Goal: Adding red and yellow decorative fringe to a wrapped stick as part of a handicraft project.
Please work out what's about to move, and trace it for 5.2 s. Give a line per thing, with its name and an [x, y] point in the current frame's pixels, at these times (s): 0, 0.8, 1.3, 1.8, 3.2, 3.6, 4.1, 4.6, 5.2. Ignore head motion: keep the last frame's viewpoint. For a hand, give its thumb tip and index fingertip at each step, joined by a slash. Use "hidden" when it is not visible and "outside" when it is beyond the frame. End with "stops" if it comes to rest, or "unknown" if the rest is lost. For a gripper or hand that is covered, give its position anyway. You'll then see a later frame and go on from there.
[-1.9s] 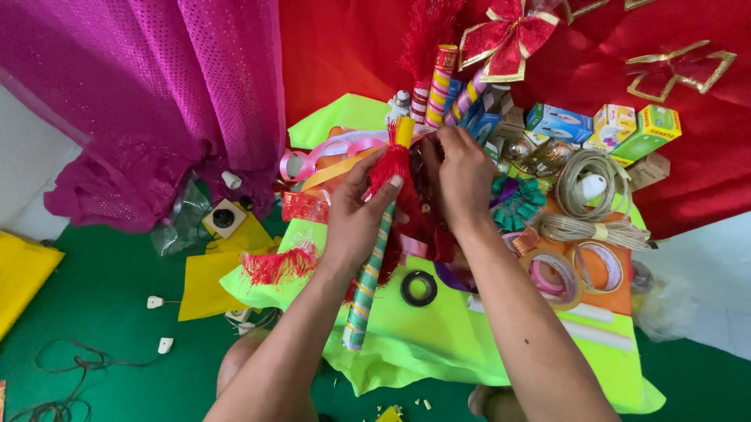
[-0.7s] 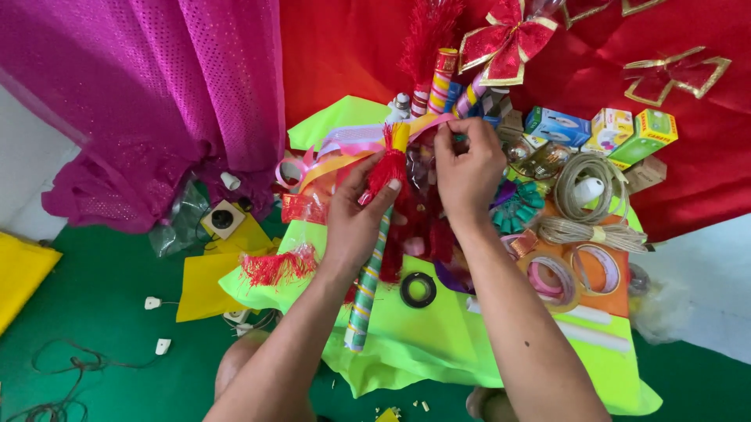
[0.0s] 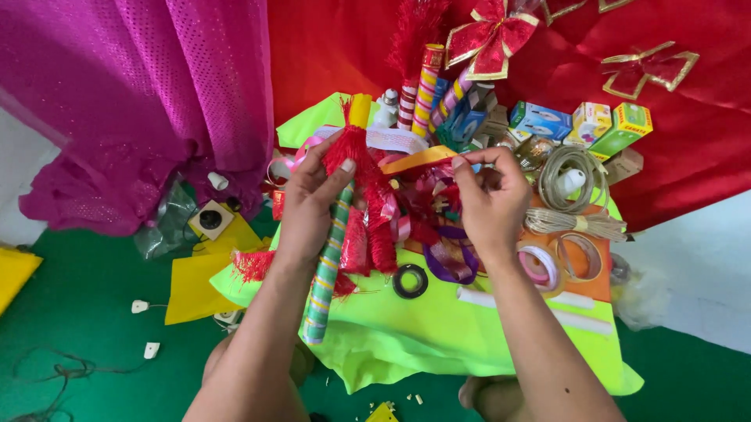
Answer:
green striped wrapped stick: [337, 223] [330, 226] [319, 228] [317, 225] [423, 296] [437, 283] [436, 281] [416, 280] [417, 273]
red fringe strip: [354, 158] [353, 157] [342, 158] [341, 156] [466, 237] [478, 241] [473, 238] [458, 227] [449, 216]
orange satin ribbon: [417, 159] [436, 218] [446, 154] [441, 152] [523, 162] stops
pink curled ribbon: [393, 205] [432, 201] [400, 190] stops
left hand: [350, 168]/[340, 134] [339, 172]/[341, 138] [328, 175]/[331, 140] [328, 174]/[332, 137] [462, 260]/[465, 214] [474, 276]/[482, 226] [464, 267]/[472, 217] [450, 248]/[450, 198] [446, 223]/[435, 182]
right hand: [460, 163]/[464, 162] [447, 225]/[461, 208] [499, 140]/[499, 130] [507, 143]/[505, 134] [503, 246]/[503, 215] [508, 248]/[511, 216] [515, 242]/[508, 221] [497, 252]/[499, 227] [494, 230]/[489, 229]

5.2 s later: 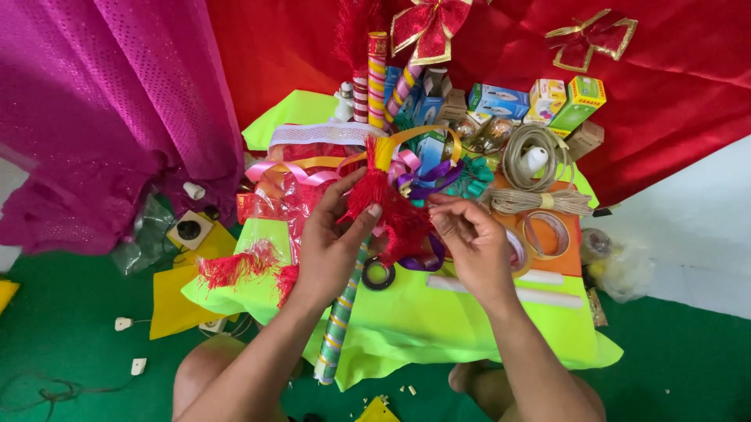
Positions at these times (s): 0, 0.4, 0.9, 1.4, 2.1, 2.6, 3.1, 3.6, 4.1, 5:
green striped wrapped stick: [353, 265] [358, 267] [361, 264] [361, 265] [358, 266] [361, 270] [357, 270] [341, 267] [340, 274] [349, 280]
red fringe strip: [385, 205] [389, 204] [386, 200] [385, 201] [387, 206] [388, 208] [380, 206] [369, 202] [387, 222] [394, 229]
left hand: [378, 212]/[367, 171] [377, 213]/[371, 176] [378, 211]/[379, 171] [375, 208]/[376, 173] [373, 208]/[373, 176] [375, 210]/[378, 178] [369, 206]/[370, 182] [358, 200]/[358, 178] [375, 224]/[382, 188] [382, 231]/[395, 199]
right hand: [431, 216]/[429, 215] [436, 213]/[433, 212] [405, 238]/[414, 225] [395, 247]/[402, 235] [436, 224]/[439, 208] [408, 240]/[409, 228] [400, 245]/[399, 242] [406, 264]/[402, 264] [423, 313]/[420, 313] [427, 285]/[417, 279]

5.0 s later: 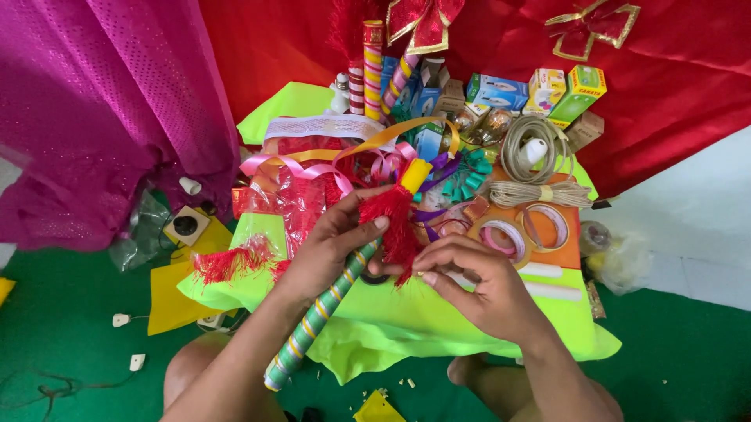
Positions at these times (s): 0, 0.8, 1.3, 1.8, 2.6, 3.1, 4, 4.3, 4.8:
green striped wrapped stick: [347, 275] [356, 269] [351, 268] [354, 274] [347, 265] [332, 257] [389, 317] [371, 301] [362, 295]
red fringe strip: [393, 223] [389, 205] [385, 203] [394, 210] [381, 198] [371, 196] [442, 258] [427, 244] [426, 238]
left hand: [381, 225]/[394, 192] [374, 209]/[384, 179] [372, 204]/[381, 171] [379, 213]/[386, 184] [367, 198]/[376, 165] [353, 196]/[365, 167] [429, 278]/[452, 242] [409, 254]/[434, 219] [396, 249]/[420, 215]
right hand: [427, 280]/[417, 274] [418, 257]/[417, 243] [419, 254]/[419, 237] [429, 259]/[427, 240] [411, 260]/[404, 244] [393, 350]/[391, 338] [469, 269]/[468, 204] [447, 254]/[445, 224] [464, 242]/[455, 233]

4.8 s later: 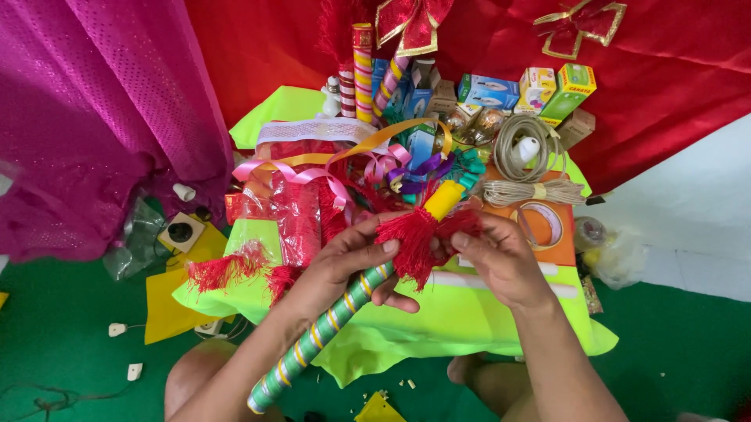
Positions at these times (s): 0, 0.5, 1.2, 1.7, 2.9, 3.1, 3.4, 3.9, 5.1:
green striped wrapped stick: [358, 295] [357, 293] [372, 292] [388, 266] [394, 258] [393, 258] [391, 261] [379, 297] [386, 287]
red fringe strip: [420, 238] [423, 238] [418, 235] [422, 228] [421, 221] [420, 221] [420, 224] [424, 223] [431, 224]
left hand: [390, 250]/[414, 214] [389, 247]/[412, 218] [416, 265]/[416, 218] [412, 270]/[421, 221] [404, 263]/[416, 218] [404, 264]/[418, 216] [419, 269]/[417, 216] [394, 233]/[408, 211] [421, 262]/[424, 212]
right hand: [459, 241]/[450, 232] [463, 240]/[455, 234] [447, 231]/[446, 234] [448, 229]/[446, 232] [436, 223]/[435, 226] [434, 223]/[436, 226] [433, 223]/[437, 227] [434, 221]/[439, 226] [440, 222]/[448, 225]

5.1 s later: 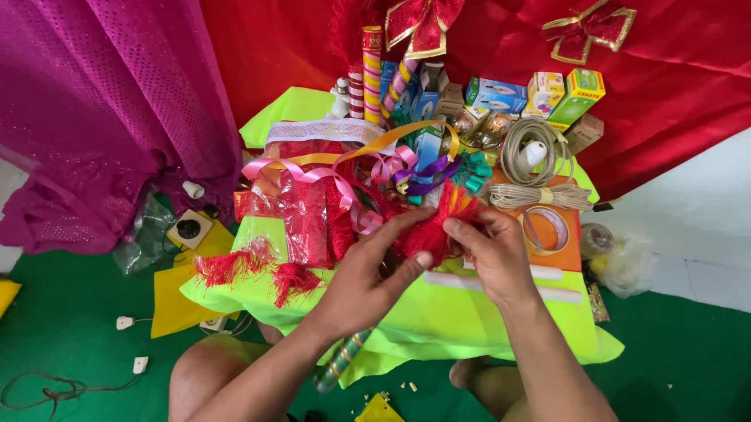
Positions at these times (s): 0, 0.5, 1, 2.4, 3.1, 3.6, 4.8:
green striped wrapped stick: [391, 287] [395, 295] [393, 294] [354, 265] [354, 263] [352, 267] [368, 279]
red fringe strip: [437, 226] [445, 227] [444, 229] [396, 196] [398, 201] [402, 208] [416, 213]
left hand: [426, 263]/[430, 214] [413, 248]/[432, 217] [417, 249]/[435, 213] [364, 212]/[387, 167] [360, 203]/[382, 158] [362, 203]/[387, 161] [384, 223]/[405, 191]
right hand: [445, 224]/[454, 227] [449, 227]/[456, 225] [449, 230]/[458, 229] [448, 233]/[454, 214] [456, 239]/[478, 241] [446, 241]/[453, 222] [486, 214]/[480, 218]

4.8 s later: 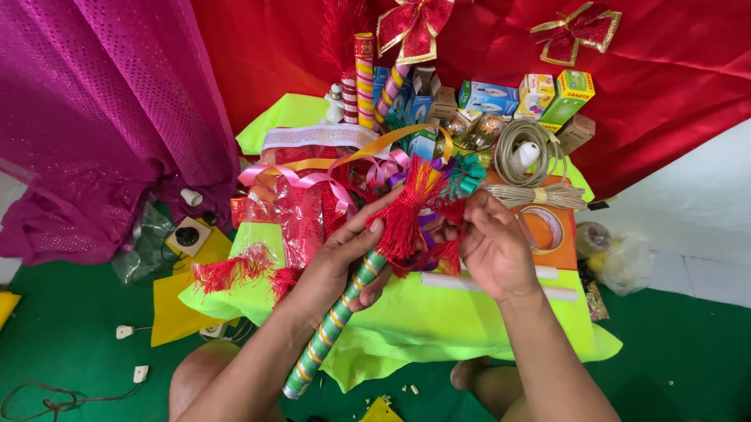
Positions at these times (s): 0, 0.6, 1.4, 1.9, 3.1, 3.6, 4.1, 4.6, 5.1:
green striped wrapped stick: [361, 279] [374, 289] [379, 302] [374, 296] [370, 285] [376, 287] [391, 264] [398, 259] [400, 259]
red fringe strip: [408, 213] [425, 224] [436, 237] [429, 230] [426, 219] [429, 222] stops
left hand: [377, 224]/[398, 191] [392, 238]/[415, 207] [404, 242]/[432, 208] [395, 242]/[421, 209] [391, 231]/[410, 202] [400, 237]/[415, 204] [417, 253]/[426, 211] [413, 261]/[425, 216] [404, 263]/[428, 218]
right hand: [478, 213]/[473, 217] [451, 221]/[443, 227] [453, 249]/[445, 225] [451, 244]/[451, 231] [450, 236]/[450, 230] [449, 241]/[447, 232] [442, 237]/[442, 230] [435, 232]/[434, 230] [433, 223]/[436, 227]

